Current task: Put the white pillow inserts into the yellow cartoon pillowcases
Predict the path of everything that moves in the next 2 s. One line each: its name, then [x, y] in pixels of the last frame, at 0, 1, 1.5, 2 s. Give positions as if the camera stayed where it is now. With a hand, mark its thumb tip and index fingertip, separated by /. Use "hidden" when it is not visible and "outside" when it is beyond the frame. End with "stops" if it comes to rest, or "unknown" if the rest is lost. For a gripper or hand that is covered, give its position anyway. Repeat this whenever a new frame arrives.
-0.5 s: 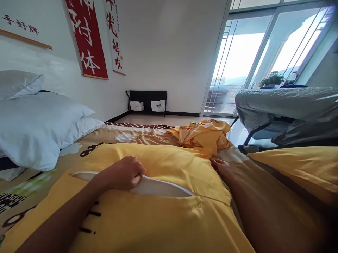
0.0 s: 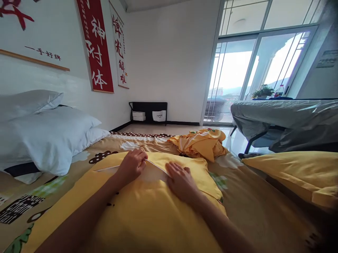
yellow cartoon pillowcase with white insert: [137, 200] [143, 148] [140, 147] [157, 172]
left hand: [143, 160]/[147, 161] [110, 163]/[115, 155] [158, 178]/[164, 174] [183, 158]/[181, 150]
right hand: [173, 175]/[169, 164] [181, 163]/[174, 156] [180, 152]/[175, 148] [183, 144]/[179, 136]

